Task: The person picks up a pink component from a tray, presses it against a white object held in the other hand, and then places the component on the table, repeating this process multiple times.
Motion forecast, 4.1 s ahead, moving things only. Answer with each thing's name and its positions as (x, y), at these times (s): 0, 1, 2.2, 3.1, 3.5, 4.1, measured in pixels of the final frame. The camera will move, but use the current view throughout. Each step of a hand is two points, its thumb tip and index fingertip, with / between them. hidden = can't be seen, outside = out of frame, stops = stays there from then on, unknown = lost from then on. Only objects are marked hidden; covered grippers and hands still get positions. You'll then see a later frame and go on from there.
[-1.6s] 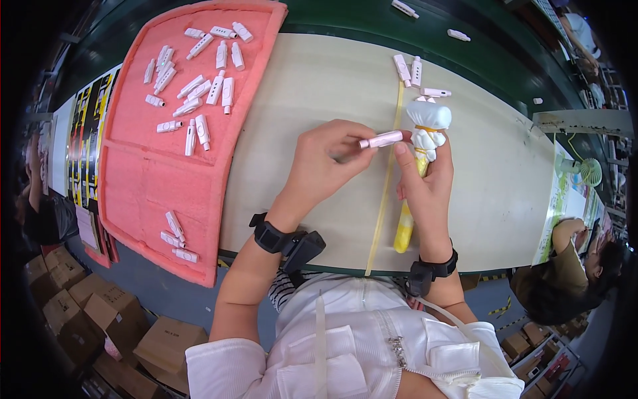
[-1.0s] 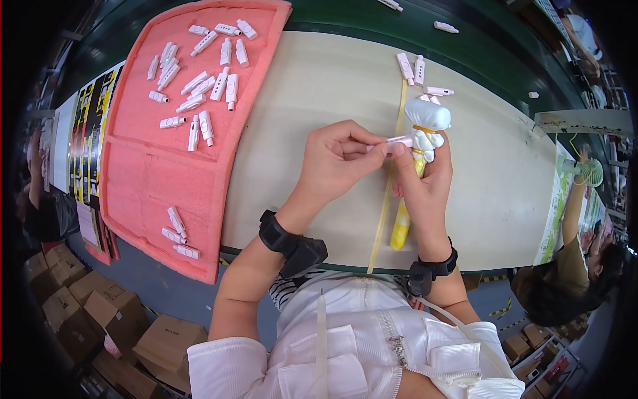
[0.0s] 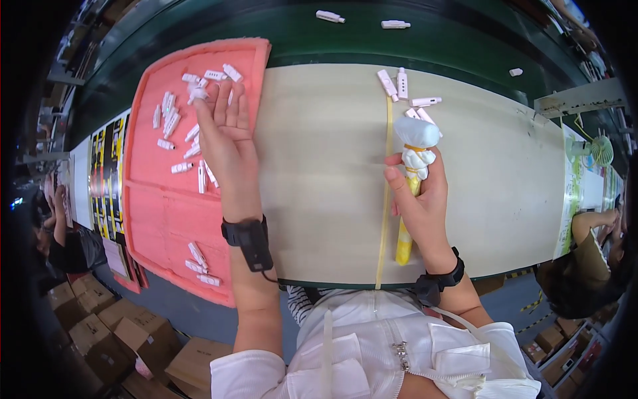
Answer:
yellow-handled mallet with cloth-wrapped head: (415, 175) (399, 188) (417, 175) (408, 173) (414, 178) (394, 188)
pink plastic component: (330, 17) (361, 152) (391, 164) (194, 91) stops
pink plastic component: (395, 24) (395, 24) (395, 24) (300, 20) (334, 64) (357, 159)
left hand: (216, 92)/(227, 81) (361, 162)/(355, 138) (379, 166)/(383, 158) (294, 18)/outside (330, 74)/(323, 63) (361, 163)/(356, 155)
right hand: (391, 169)/(407, 141) (391, 173)/(386, 149) (392, 163)/(410, 139) (382, 171)/(401, 138) (391, 171)/(403, 140) (384, 177)/(384, 147)

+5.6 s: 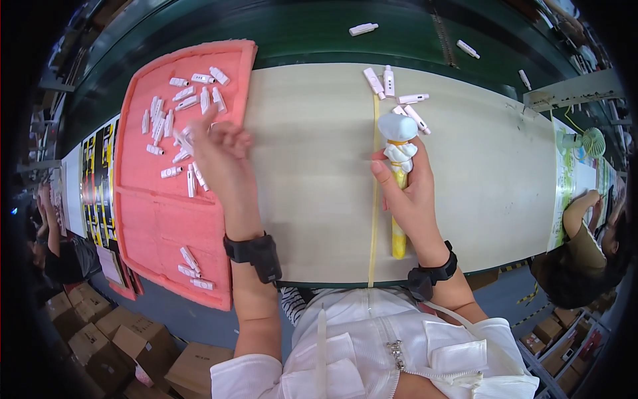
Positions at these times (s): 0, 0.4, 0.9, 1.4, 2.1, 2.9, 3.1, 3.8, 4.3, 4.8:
yellow-handled mallet with cloth-wrapped head: (399, 170) (395, 171) (387, 181) (383, 184) (405, 172) (401, 172) (400, 172) (393, 176) (375, 189) (374, 191)
pink plastic component: (185, 140) (211, 169) stops
pink plastic component: (363, 29) (357, 25) (342, 136) (347, 153) (371, 164) (205, 132) stops
pink plastic component: (468, 48) (468, 48) (468, 48) (468, 48) (468, 48) (468, 48) (468, 48) (340, 93) (336, 165) (338, 163)
left hand: (216, 110)/(229, 102) (357, 26)/(353, 11) (337, 145)/(331, 133) (343, 166)/(338, 153) (363, 173)/(364, 160) (260, 115)/(266, 106) (351, 65)/(350, 51) (333, 101)/(329, 83) (345, 166)/(340, 138) (344, 168)/(343, 157)
right hand: (377, 162)/(395, 131) (371, 165)/(392, 129) (379, 171)/(377, 144) (370, 182)/(375, 146) (380, 162)/(393, 136) (374, 167)/(394, 131) (373, 169)/(394, 131) (366, 175)/(389, 132) (364, 182)/(366, 148) (365, 186)/(371, 150)

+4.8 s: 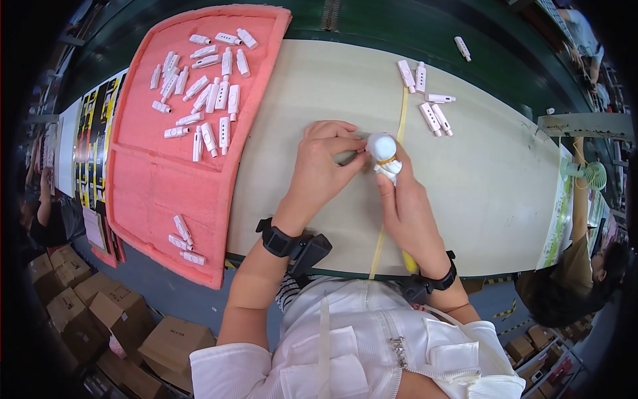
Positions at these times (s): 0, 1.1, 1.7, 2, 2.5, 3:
yellow-handled mallet with cloth-wrapped head: (392, 182) (418, 169) (419, 170) (422, 164) (401, 180) (414, 182)
pink plastic component: (366, 147) (372, 132) (209, 117) stops
pink plastic component: (463, 48) (463, 48) (463, 48) (410, 23) (376, 146) (377, 142)
left hand: (362, 154)/(363, 143) (359, 141)/(360, 132) (414, 42)/(421, 29) (406, 30)/(404, 18) (369, 152)/(368, 142) (368, 156)/(366, 146)
right hand: (385, 175)/(393, 141) (399, 156)/(419, 128) (400, 157)/(421, 127) (409, 150)/(428, 124) (392, 170)/(396, 140) (390, 174)/(400, 140)

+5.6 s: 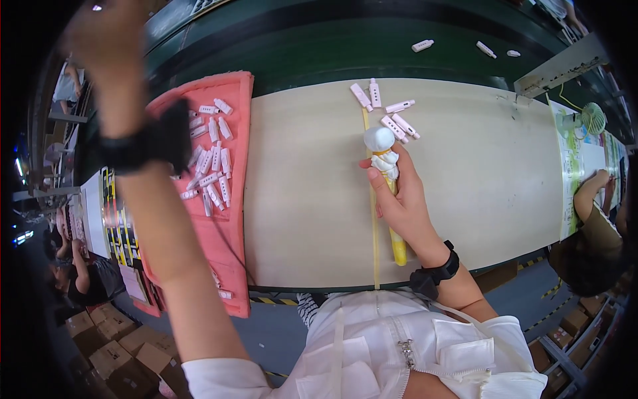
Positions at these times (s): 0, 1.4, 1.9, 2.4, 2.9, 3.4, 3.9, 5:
yellow-handled mallet with cloth-wrapped head: (388, 180) (376, 190) (384, 183) (395, 176) (391, 177) (385, 179) (381, 185) (369, 190)
pink plastic component: (361, 96) (343, 163) (348, 159) (368, 163) (239, 127) (214, 131) (192, 136) (192, 136)
pink plastic component: (423, 45) (423, 45) (423, 45) (423, 45) (423, 45) (315, 48) (288, 53) (339, 164)
left hand: outside (341, 170)/(338, 158) (343, 172)/(340, 160) (359, 172)/(360, 158) (239, 147)/(246, 134) (321, 44)/(310, 34) (293, 53)/(288, 42) (345, 170)/(341, 162)
right hand: (372, 170)/(379, 141) (363, 183)/(366, 152) (364, 176)/(374, 145) (372, 166)/(386, 139) (366, 169)/(380, 143) (363, 174)/(377, 142) (358, 180)/(370, 146) (357, 184)/(363, 154)

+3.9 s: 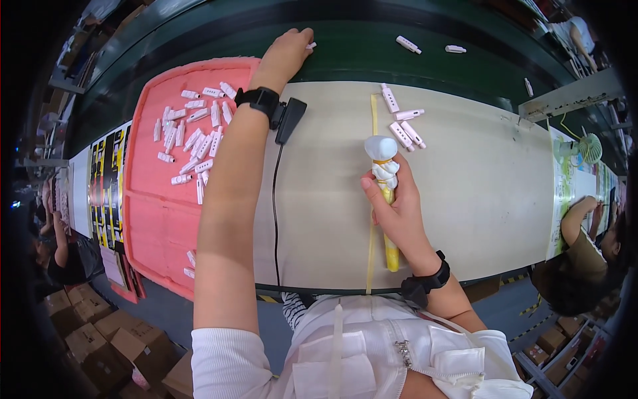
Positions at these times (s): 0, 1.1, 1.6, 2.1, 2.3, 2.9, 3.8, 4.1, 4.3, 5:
yellow-handled mallet with cloth-wrapped head: (387, 190) (374, 193) (406, 181) (401, 181) (401, 180) (397, 183) (386, 192) (393, 186) (400, 182) (399, 183)
pink plastic component: (310, 46) (342, 164) (372, 167) (366, 166) (223, 116) (198, 121) stops
pink plastic component: (408, 44) (408, 44) (408, 44) (408, 44) (408, 44) (377, 101) (345, 162) (349, 164) (359, 173) (304, 127)
left hand: (313, 47)/(309, 35) (351, 171)/(349, 162) (371, 178)/(373, 168) (357, 170)/(358, 155) (237, 128)/(243, 118) (338, 47)/(329, 39) (350, 174)/(348, 165) (352, 174)/(349, 164) (362, 183)/(361, 173) (291, 144)/(299, 135)
right hand: (366, 182)/(380, 150) (364, 185)/(371, 157) (383, 166)/(397, 148) (379, 171)/(397, 146) (376, 172)/(396, 144) (374, 177)/(393, 145) (373, 184)/(375, 157) (376, 177)/(388, 149) (382, 167)/(390, 147) (375, 174)/(393, 145)

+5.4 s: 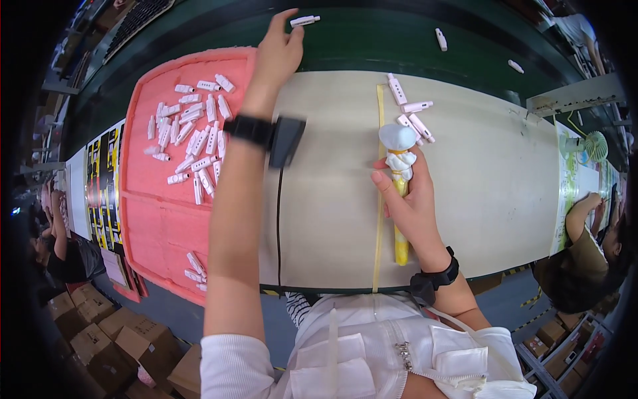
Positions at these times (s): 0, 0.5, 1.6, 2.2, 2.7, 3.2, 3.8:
yellow-handled mallet with cloth-wrapped head: (400, 181) (406, 181) (409, 179) (410, 179) (404, 178) (396, 179) (384, 196)
pink plastic component: (305, 20) (346, 89) (371, 170) (375, 176) (191, 147) stops
pink plastic component: (441, 39) (441, 39) (441, 39) (441, 39) (441, 39) (335, 19) (352, 168)
left hand: (300, 27)/(293, 12) (349, 104)/(343, 83) (359, 172)/(357, 159) (373, 175)/(376, 163) (262, 115)/(271, 106) (340, 20)/(324, 12) (352, 169)/(350, 158)
right hand: (375, 175)/(394, 139) (384, 172)/(400, 140) (393, 161)/(403, 140) (384, 167)/(401, 141) (383, 169)/(396, 140) (377, 173)/(393, 140) (377, 183)/(376, 157)

